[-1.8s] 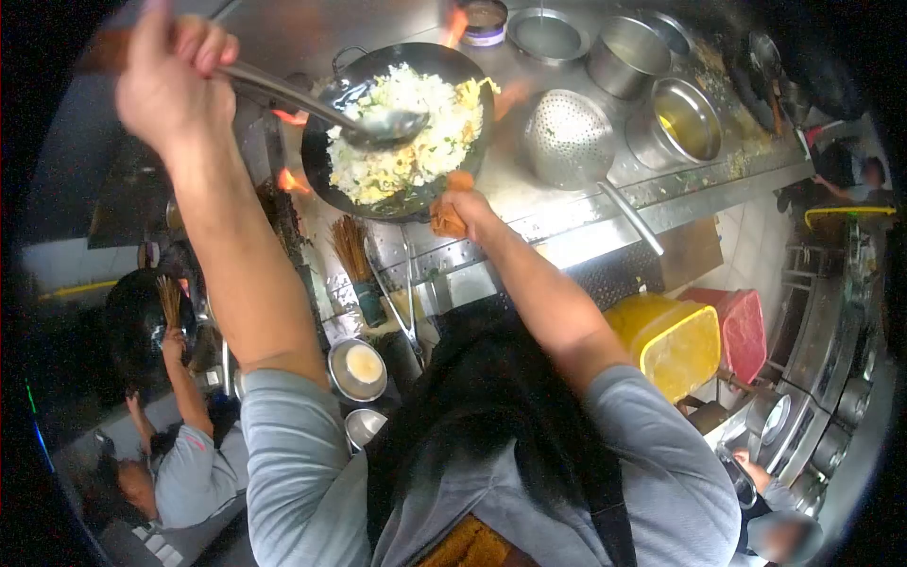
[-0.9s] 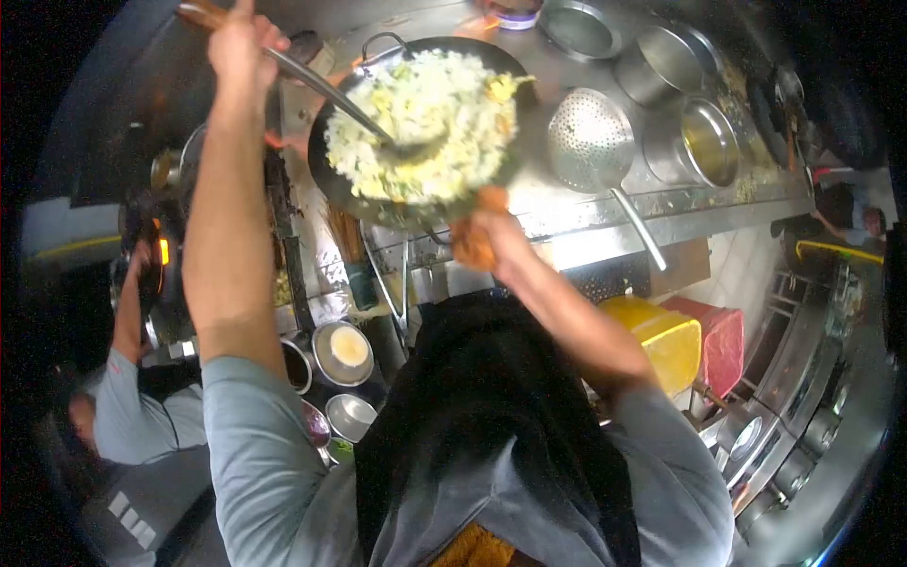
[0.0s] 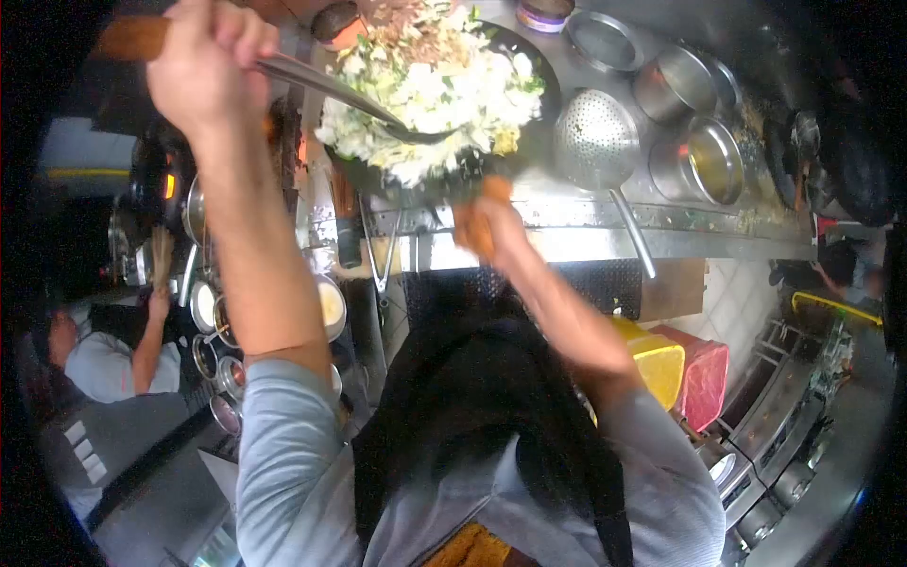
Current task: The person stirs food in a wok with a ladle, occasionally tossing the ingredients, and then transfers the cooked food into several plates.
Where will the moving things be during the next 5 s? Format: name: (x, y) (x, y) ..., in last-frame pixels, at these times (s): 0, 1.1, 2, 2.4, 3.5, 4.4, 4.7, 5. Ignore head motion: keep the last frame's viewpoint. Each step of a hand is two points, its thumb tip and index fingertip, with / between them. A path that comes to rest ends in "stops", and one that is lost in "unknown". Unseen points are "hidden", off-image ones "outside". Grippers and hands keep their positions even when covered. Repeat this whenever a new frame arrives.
black wok of fried rice: (437, 113) (431, 73) (421, 100) (433, 102) (434, 72) (420, 105) (421, 103) (436, 122)
metal ladle with wooden handle: (300, 74) outside (313, 67) (340, 88) (368, 19) (344, 47) (301, 70) (315, 43)
orange cloth: (478, 223) (456, 169) (448, 200) (454, 199) (451, 171) (458, 215) (459, 213) (479, 258)
left hand: outside/(211, 18) outside outside/(251, 3) outside/(295, 36) outside outside outside outside
right hand: (473, 207)/(464, 201) (455, 151)/(457, 147) (447, 185)/(442, 176) (454, 194)/(448, 187) (448, 160)/(445, 156) (454, 195)/(443, 195) (459, 209)/(451, 196) (476, 237)/(472, 218)

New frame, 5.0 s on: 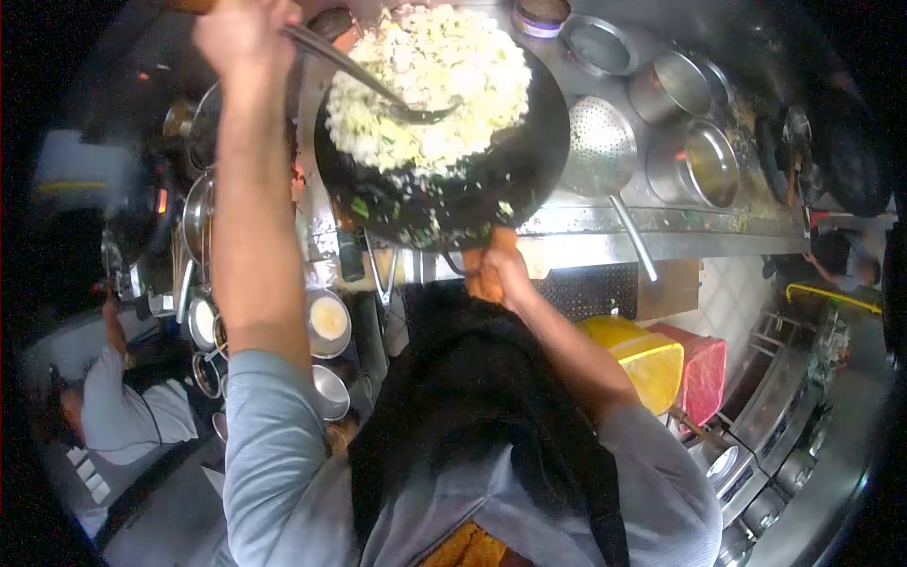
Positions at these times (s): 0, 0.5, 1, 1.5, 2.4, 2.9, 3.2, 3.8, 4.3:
black wok of fried rice: (442, 135) (436, 90) (426, 84) (426, 84) (426, 84) (426, 84) (420, 85) (427, 124) (447, 144)
metal ladle with wooden handle: (329, 54) (377, 44) (380, 38) outside (348, 10) (288, 64) (296, 25) (331, 64) (324, 73)
orange cloth: (486, 269) (456, 182) (520, 264) (465, 202) (554, 298) (524, 261) (462, 185) (463, 250) (494, 276)
left hand: outside outside outside outside outside outside/(259, 21) outside outside outside/(232, 4)
right hand: (482, 248)/(477, 229) (457, 162)/(451, 163) (530, 231)/(520, 231) (479, 155)/(458, 175) (565, 270)/(555, 274) (547, 220)/(525, 227) (462, 155)/(451, 166) (457, 234)/(449, 229) (489, 253)/(480, 238)

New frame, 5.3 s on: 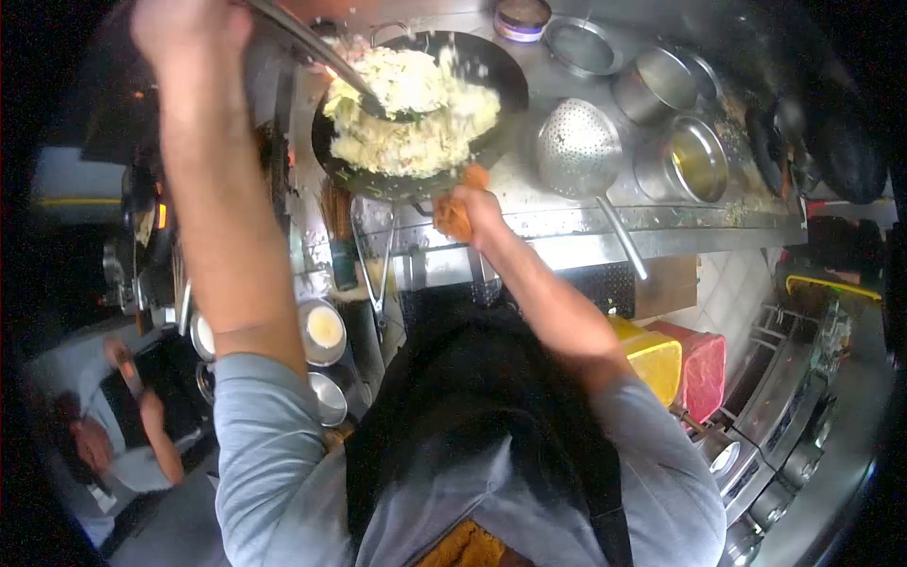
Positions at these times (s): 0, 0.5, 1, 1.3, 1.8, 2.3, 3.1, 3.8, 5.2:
metal ladle with wooden handle: (305, 40) (344, 61) (363, 40) (428, 80) (363, 112) (378, 106) (375, 107) (355, 112) (324, 124)
orange cloth: (455, 208) (437, 196) (516, 262) (516, 251) (518, 260) (518, 260) (518, 260) (518, 260) (512, 245)
right hand: (450, 187)/(443, 189) (432, 177)/(424, 180) (506, 254)/(524, 241) (524, 251)/(539, 243) (506, 245)/(502, 245) (501, 243)/(498, 243) (510, 255)/(514, 254) (509, 261)/(517, 260) (529, 227)/(501, 223)

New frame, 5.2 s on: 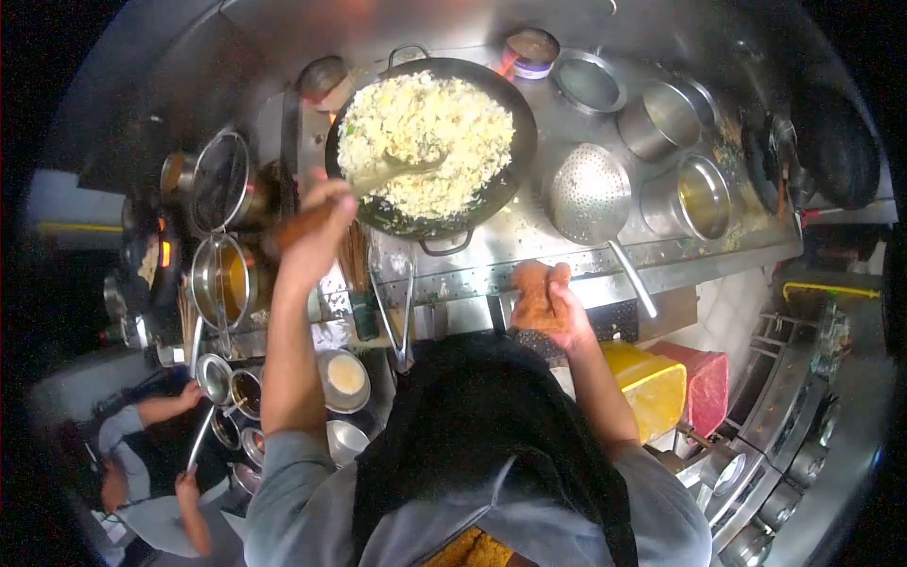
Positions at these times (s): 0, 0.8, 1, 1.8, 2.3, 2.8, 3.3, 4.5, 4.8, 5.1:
black wok of fried rice: (431, 147) (436, 201) (430, 195) (446, 192) (439, 185) stops
metal ladle with wooden handle: (357, 189) (356, 345) (381, 302) (386, 322) (335, 180) (390, 131) (399, 181) (378, 270) (404, 193) (358, 258)
orange cloth: (536, 298) (481, 304) (467, 306) (483, 271) (498, 283) (524, 298) stops
perforated metal strainer: (590, 194) (590, 194) (590, 194) (590, 194) (590, 194) (590, 194) (585, 189) (527, 73) (617, 174) (587, 183)
left hand: (349, 196)/(347, 181) (327, 421)/(325, 374) (365, 371)/(365, 331) (364, 404)/(363, 365) (293, 146)/(300, 166) (339, 52)/(346, 87) (354, 133)/(361, 157) (375, 337)/(359, 299) (399, 251)/(388, 213) (333, 339)/(331, 294)
right hand: (555, 284)/(525, 277) (475, 278)/(469, 268) (468, 289)/(461, 276) (479, 246)/(473, 243) (497, 262)/(495, 259) (518, 304)/(537, 290) (614, 299)/(611, 294) (573, 251)/(580, 230) (610, 294)/(606, 284) (605, 285)/(614, 276)

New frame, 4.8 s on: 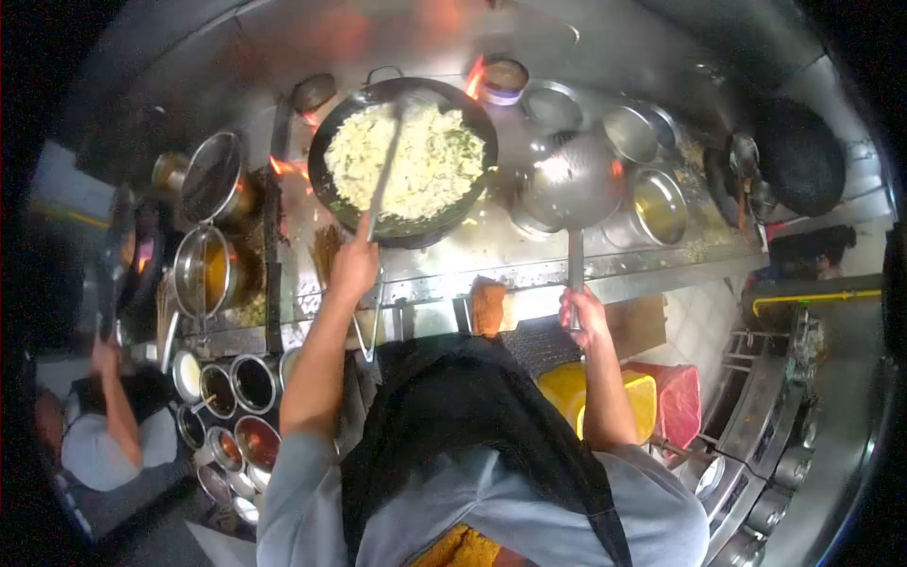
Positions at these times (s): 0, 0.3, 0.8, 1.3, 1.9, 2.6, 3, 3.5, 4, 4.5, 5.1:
black wok of fried rice: (402, 159) (402, 159) (402, 159) (402, 159) (402, 191) (417, 226) (410, 164) (413, 144) (403, 141) (410, 143) (415, 177)
metal ladle with wooden handle: (380, 191) (335, 240) (361, 246) (332, 256) (352, 315) (366, 293) (350, 243) (355, 129) (332, 90) (367, 102) (327, 120)
orange cloth: (488, 308) (488, 308) (482, 298) (479, 276) (440, 278) (460, 328) (433, 247) (485, 286) (433, 246) (432, 247) (463, 303)
perforated metal strainer: (572, 181) (547, 194) (541, 185) stops
left hand: (371, 244)/(365, 209) (305, 313)/(308, 270) (357, 327)/(341, 283) (325, 325)/(314, 287) (324, 389)/(325, 345) (347, 358)/(348, 323) (307, 249)/(339, 255) (340, 82)/(342, 108) (298, 22)/(304, 51) (358, 42)/(353, 62) (279, 5)/(278, 23)
right hand: (568, 288)/(564, 280) (565, 287)/(574, 280) (481, 298)/(495, 282) (486, 261)/(463, 260) (436, 259)/(431, 255) (455, 312)/(446, 300) (428, 226)/(426, 224) (496, 254)/(476, 261) (428, 226)/(426, 227) (429, 226)/(429, 224) (454, 268)/(448, 265)

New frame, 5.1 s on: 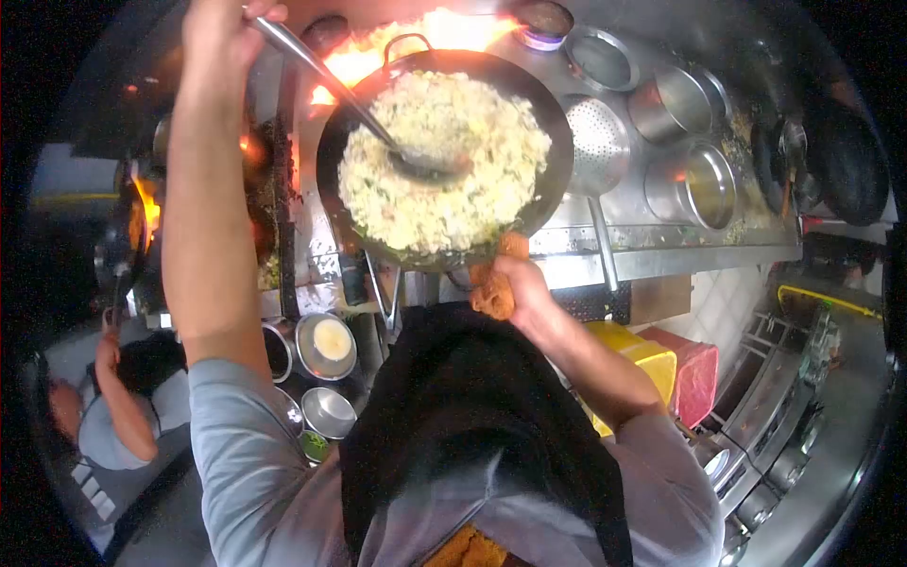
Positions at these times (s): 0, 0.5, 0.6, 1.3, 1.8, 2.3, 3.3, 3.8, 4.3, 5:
black wok of fried rice: (445, 157) (462, 165) (464, 161) (471, 171) (470, 135) (453, 104) (444, 102) (427, 100) (435, 118) (463, 155)
metal ladle with wooden handle: (326, 78) (380, 145) (371, 114) (347, 168) (420, 56) (367, 41) (391, 11) (346, 55) (311, 80) (371, 100)
orange cloth: (495, 283) (477, 251) (474, 260) (482, 248) (476, 224) (465, 211) (462, 214) (464, 213) (480, 229) (477, 247)
left hand: outside (331, 2)/(333, 48) (318, 15)/(326, 46) (273, 60)/(287, 112) outside outside outside outside/(303, 11) (250, 7)/(254, 24) (320, 11)/(320, 36)
right hand: (487, 245)/(480, 239) (474, 234)/(470, 229) (476, 240)/(470, 231) (476, 231)/(473, 227) (474, 203)/(469, 203) (465, 186)/(462, 181) (462, 191)/(457, 188) (462, 192)/(456, 189) (477, 209)/(469, 204) (474, 227)/(470, 218)

